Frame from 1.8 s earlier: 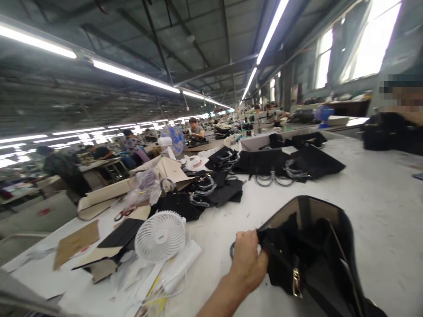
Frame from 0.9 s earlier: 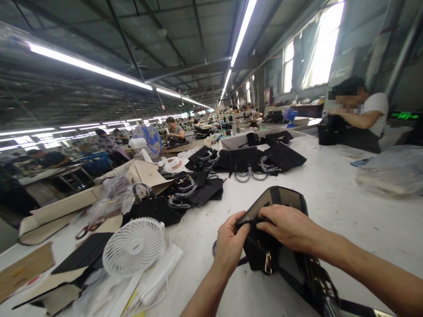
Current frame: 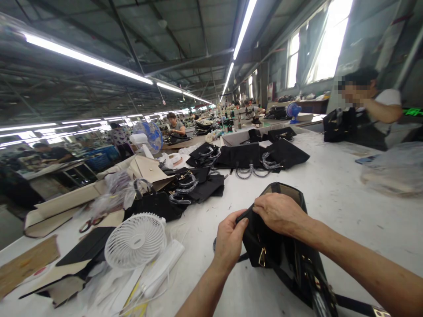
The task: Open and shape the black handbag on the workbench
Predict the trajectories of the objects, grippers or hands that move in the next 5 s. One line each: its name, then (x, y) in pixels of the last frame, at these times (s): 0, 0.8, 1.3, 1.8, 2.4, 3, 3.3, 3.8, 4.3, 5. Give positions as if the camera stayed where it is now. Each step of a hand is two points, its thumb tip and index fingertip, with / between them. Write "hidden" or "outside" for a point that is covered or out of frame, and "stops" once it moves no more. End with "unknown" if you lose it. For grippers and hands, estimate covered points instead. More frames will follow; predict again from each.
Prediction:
black handbag with gold hardware: (281, 245) (277, 241) (279, 243) (281, 242) (275, 246) (273, 244) (271, 244) (275, 247) (280, 250) (280, 248)
left hand: (247, 218)/(249, 210) (243, 217)/(242, 219) (245, 218)/(244, 220) (249, 219)/(246, 221) (255, 213)/(254, 221) (259, 217)/(271, 205) (259, 218)/(270, 202) (266, 219)/(267, 209) (269, 201)/(271, 201) (251, 196)/(249, 204)
right hand: (257, 206)/(262, 214) (272, 205)/(277, 212) (266, 197)/(269, 201) (267, 200)/(267, 203) (284, 198)/(284, 203) (275, 192)/(277, 195) (274, 191)/(276, 194) (273, 193)/(275, 198) (281, 193)/(276, 189) (303, 200)/(300, 193)

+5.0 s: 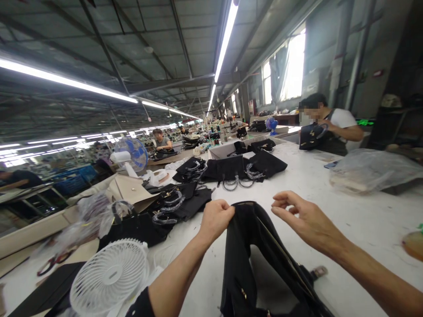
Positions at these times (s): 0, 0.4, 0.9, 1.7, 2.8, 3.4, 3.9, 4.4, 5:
black handbag with gold hardware: (261, 260) (265, 255) (266, 258) (268, 258) (267, 255) (265, 247) (266, 247) (278, 247) (280, 246)
left hand: (233, 210)/(232, 218) (241, 223)/(243, 207) (265, 229)/(265, 216) (264, 210)/(261, 211) (263, 205)/(259, 207) (248, 206)/(247, 207) (245, 202)/(244, 205) (241, 217)/(241, 203) (253, 209)/(247, 203)
right hand: (275, 209)/(273, 203) (289, 253)/(284, 233) (294, 238)/(289, 229) (294, 226)/(293, 222) (275, 208)/(281, 214) (268, 204)/(270, 208) (268, 205)/(271, 210) (268, 207)/(270, 212) (273, 202)/(274, 207)

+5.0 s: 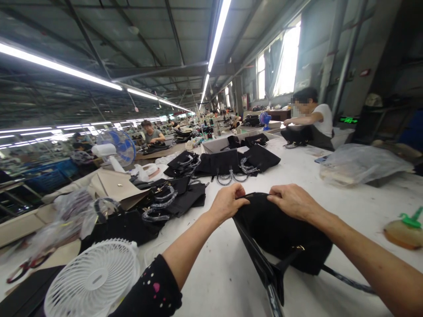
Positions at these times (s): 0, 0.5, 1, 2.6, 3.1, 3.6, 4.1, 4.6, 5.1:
black handbag with gold hardware: (278, 240) (280, 239) (281, 241) hidden hidden (268, 237) (266, 245) (267, 247) (268, 249)
left hand: (250, 203)/(244, 197) (248, 199)/(247, 196) (248, 206)/(247, 199) (238, 237)/(231, 219) unknown
right hand: (270, 196)/(271, 201) (262, 194)/(263, 196) (259, 196)/(257, 197) unknown

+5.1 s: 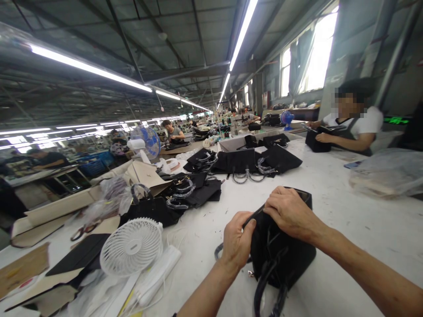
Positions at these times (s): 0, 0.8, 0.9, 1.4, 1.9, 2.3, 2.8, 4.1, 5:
black handbag with gold hardware: (282, 244) (278, 239) (279, 242) (280, 244) (277, 246) (273, 242) (274, 241) (273, 242) (281, 233)
left hand: (253, 220)/(260, 215) (248, 216)/(252, 220) (248, 218)/(252, 220) (251, 220)/(254, 222) (262, 215)/(257, 216) (259, 215)/(268, 213) (258, 217)/(277, 207) (280, 196)/(278, 200) (263, 195)/(262, 188)
right hand: (266, 207)/(270, 214) (282, 206)/(283, 210) (283, 204)/(283, 207) (277, 198)/(271, 194) (275, 199)/(275, 204) (287, 197)/(280, 196) (285, 194)/(282, 197) (289, 191)/(281, 190) (303, 218)/(302, 209)

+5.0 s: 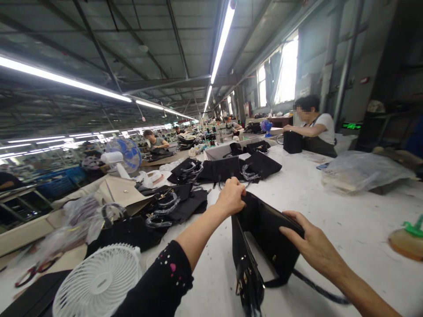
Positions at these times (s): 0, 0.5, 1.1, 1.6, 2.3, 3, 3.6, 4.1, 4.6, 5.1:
black handbag with gold hardware: (264, 242) (265, 241) (267, 242) (266, 240) (266, 239) (273, 237) (278, 243) (280, 244) stops
left hand: (246, 204)/(244, 197) (254, 198)/(250, 199) (255, 194)/(253, 196) (255, 193)/(251, 195) (256, 192)/(251, 195) (241, 208)/(245, 200) (243, 205)/(247, 201) (245, 204)/(246, 202) (248, 203)/(248, 203) (251, 203)/(251, 202)
right hand: (283, 225)/(281, 215) (289, 216)/(288, 212) (287, 205)/(286, 207) (276, 199)/(279, 203) (267, 197)/(269, 200) (267, 196)/(270, 200) (270, 199)/(269, 198) (251, 199)/(252, 201) (254, 197)/(255, 201) (256, 197)/(257, 201)

